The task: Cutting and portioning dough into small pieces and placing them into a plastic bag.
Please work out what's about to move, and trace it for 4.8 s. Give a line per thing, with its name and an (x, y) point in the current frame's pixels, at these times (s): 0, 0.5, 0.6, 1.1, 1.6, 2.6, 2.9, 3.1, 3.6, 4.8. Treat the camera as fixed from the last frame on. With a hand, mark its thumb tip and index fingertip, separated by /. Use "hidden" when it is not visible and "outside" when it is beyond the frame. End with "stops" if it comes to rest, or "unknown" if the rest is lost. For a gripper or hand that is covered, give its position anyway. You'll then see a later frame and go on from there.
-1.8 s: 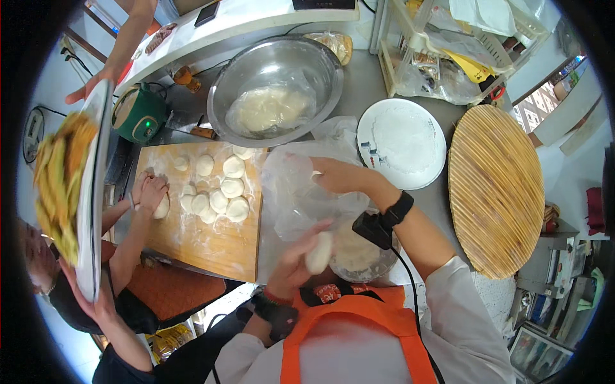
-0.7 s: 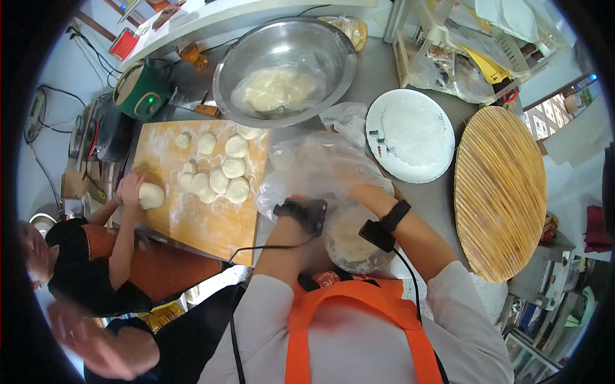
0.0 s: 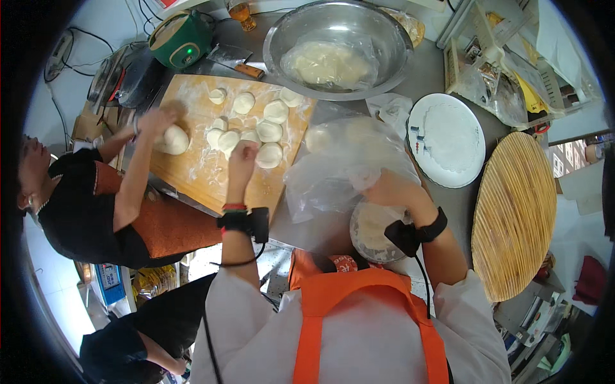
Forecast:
clear plastic bag: (344, 165) (341, 166) (342, 166) (349, 161) (354, 158) (349, 162) (356, 160) (352, 162) (352, 165) (353, 156)
round dough piece: (269, 155) (280, 158) (281, 161) (266, 189) (352, 163) (351, 154) hidden hidden hidden hidden
round dough piece: (250, 136) (250, 136) (250, 136) (250, 136) (250, 136) (267, 154) (279, 204) (358, 211) hidden hidden
left hand: (260, 150)/(262, 148) (286, 164)/(275, 147) (286, 167)/(274, 151) (263, 179)/(270, 169) (343, 159)/(343, 151) (272, 165)/(263, 143) (281, 201)/(285, 185) (354, 204)/(360, 196) (384, 190)/(370, 183) (380, 179)/(382, 173)
right hand: (363, 188)/(356, 182) (364, 147)/(348, 134) (364, 147)/(350, 134) (370, 156)/(359, 144) (379, 167)/(367, 156) (381, 166)/(371, 153) (377, 173)/(370, 159) (370, 183)/(370, 180) (382, 191)/(380, 191) (370, 199)/(369, 194)

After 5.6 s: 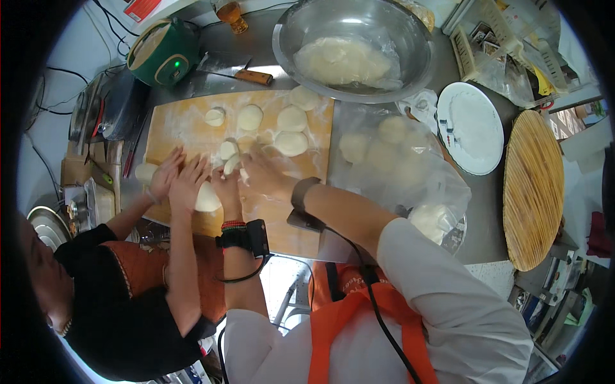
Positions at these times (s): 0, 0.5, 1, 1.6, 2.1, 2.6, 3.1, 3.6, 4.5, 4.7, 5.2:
round dough piece: (278, 187) (291, 193) (286, 206) stops
round dough piece: (232, 165) (259, 173) (255, 177) (254, 170) (273, 176) (313, 200) (387, 189) (400, 180) (317, 189) stops
round dough piece: (235, 163) (235, 163) (235, 163) (235, 163) (235, 163) (235, 163) (235, 163) (235, 163) (283, 170) stops
left hand: (234, 171)/(225, 165) (298, 201)/(287, 181) (294, 174)/(276, 156) (264, 174)/(247, 163) (266, 169)/(263, 162) (307, 200)/(303, 184) (367, 177)/(366, 157) (402, 186)/(390, 158) (292, 173)/(274, 155) (292, 172)/(274, 154) (282, 142)/(258, 136)
right hand: (249, 177)/(247, 159) (304, 190)/(297, 168) (318, 161)/(319, 141) (287, 172)/(285, 151) (295, 172)/(293, 161) (314, 177)/(300, 180) (393, 167)/(369, 171) (402, 166)/(385, 160) (331, 202)/(322, 203) (327, 197)/(317, 198) (326, 185)/(320, 180)

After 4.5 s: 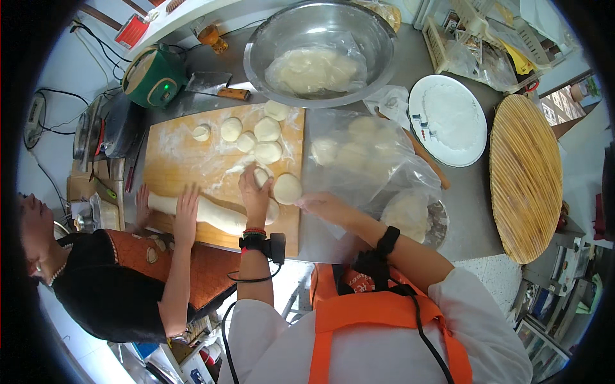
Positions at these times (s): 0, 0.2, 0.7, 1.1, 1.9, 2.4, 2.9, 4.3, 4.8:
clear plastic bag: (365, 165) (363, 166) (369, 165) (366, 166) (366, 166) (366, 166) (366, 174) (355, 161) (365, 152)
round dough piece: (271, 211) (271, 211) (271, 211) (271, 211) (264, 211) (269, 211) (291, 225) (346, 177) hidden
round dough piece: (286, 189) (286, 189) (286, 189) (281, 198) (311, 192) (419, 212) hidden hidden hidden
round dough piece: (260, 177) (260, 177) (263, 179) (265, 181) (308, 185) (411, 209) hidden hidden hidden
round dough piece: (268, 152) (268, 152) (268, 152) (268, 152) (268, 152) (268, 152) (268, 152) (268, 152) (263, 127)
left hand: (271, 180)/(253, 164) (271, 179)/(253, 163) (260, 152)/(239, 147) (268, 179)/(255, 165) (266, 205)/(260, 198) (277, 210)/(257, 204) (284, 219)/(283, 211) (322, 199)/(320, 194) (280, 130)/(252, 125)
right hand: (304, 204)/(298, 206) (300, 199)/(293, 201) (300, 188)/(296, 184) (289, 193)/(287, 178) (312, 193)/(307, 177) (412, 199)/(400, 194) (351, 169)/(349, 146) (356, 176)/(354, 168) (380, 159)/(375, 148)

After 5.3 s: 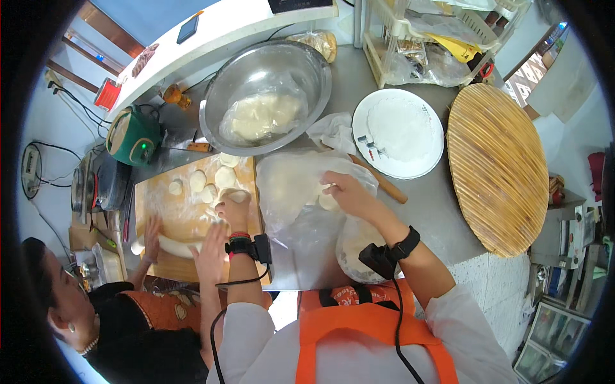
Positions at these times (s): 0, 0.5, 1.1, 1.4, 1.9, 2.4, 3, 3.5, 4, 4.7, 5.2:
round dough piece: (237, 198) (253, 211) (337, 209) hidden hidden hidden hidden hidden hidden hidden hidden
round dough piece: (209, 193) (209, 193) (209, 193) (209, 193) (209, 193) (214, 190) (226, 191) (259, 216) hidden hidden (245, 185)
left hand: (247, 196)/(227, 192) (263, 207)/(254, 202) (332, 205)/(329, 189) (351, 216)/(333, 186) (354, 217)/(333, 183) (221, 199)/(211, 188) (231, 189)/(228, 186) (250, 207)/(270, 199) (244, 209)/(246, 205) (261, 239)/(263, 236) (249, 219)/(247, 213)
right hand: (332, 190)/(323, 180) (316, 199)/(308, 202) (340, 178)/(315, 186) (338, 200)/(324, 193) (337, 200)/(320, 193) (321, 198)/(318, 190) (275, 223)/(269, 213) (259, 221)/(247, 200) (253, 196)/(248, 181) (251, 202)/(241, 189) (241, 195)/(231, 171)

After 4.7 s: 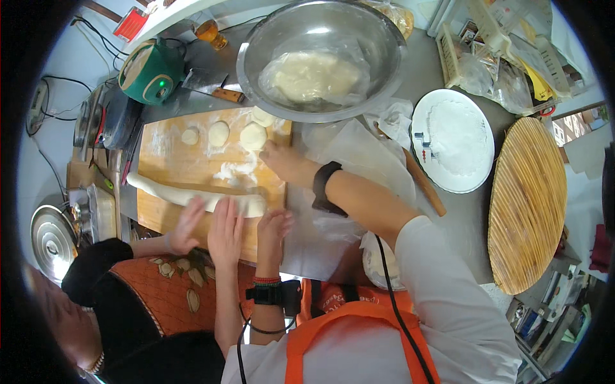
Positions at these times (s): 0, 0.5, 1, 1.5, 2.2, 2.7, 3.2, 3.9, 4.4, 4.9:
clear plastic bag: (357, 163) (357, 163) (357, 163) (357, 163) (357, 163) (357, 163) (357, 163) (357, 163) (357, 163) (355, 175)
round dough piece: hidden (275, 157) (262, 158) (259, 157) (263, 153) hidden hidden hidden (308, 204) (359, 223)
left hand: (277, 218)/(280, 214) (268, 194)/(268, 186) (263, 196)/(253, 184) (267, 199)/(257, 190) (270, 201)/(263, 191) (268, 204)/(260, 196) (267, 197)/(259, 187) (268, 180)/(274, 173) (292, 195)/(296, 181) (335, 207)/(336, 192)
right hand: (271, 171)/(263, 155) (267, 168)/(259, 135) (268, 173)/(258, 164) (265, 169)/(262, 159) (262, 159)/(268, 145) (243, 158)/(239, 139) (249, 141)/(247, 124) (264, 165)/(272, 166) (314, 191)/(300, 194) (363, 217)/(350, 210)

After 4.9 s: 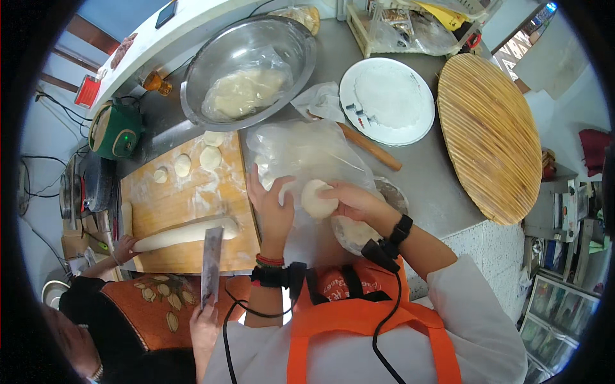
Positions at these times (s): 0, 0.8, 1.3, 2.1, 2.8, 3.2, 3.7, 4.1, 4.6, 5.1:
clear plastic bag: (307, 161) (298, 161) (294, 167) (303, 167) (300, 167) (303, 165) (299, 166) (309, 159) (305, 161) (301, 156)
round dough piece: (319, 199) (316, 167) (324, 174) hidden hidden hidden hidden hidden hidden hidden
round dough piece: (210, 158) (210, 158) (210, 158) (210, 158) (206, 160) (203, 156) (234, 184) (331, 188) (319, 169) hidden
round dough piece: hidden hidden hidden hidden hidden (197, 191) (197, 191) (197, 191) (208, 153) (236, 186)
left hand: (292, 191)/(288, 177) (248, 166)/(245, 156) (236, 180)/(233, 176) (258, 183)/(258, 165) (223, 167)/(218, 158) (208, 153)/(195, 149) (226, 176)/(227, 173) (266, 166)/(270, 160) (216, 156)/(197, 157) (242, 183)/(247, 169)
right hand: (319, 190)/(309, 191) (322, 159)/(323, 154) (292, 173)/(292, 169) (313, 205)/(314, 205) (310, 171)/(309, 169) (331, 160)/(327, 157) (317, 167)/(309, 164) (324, 180)/(315, 176) (319, 157)/(320, 148) (317, 137)/(314, 118)

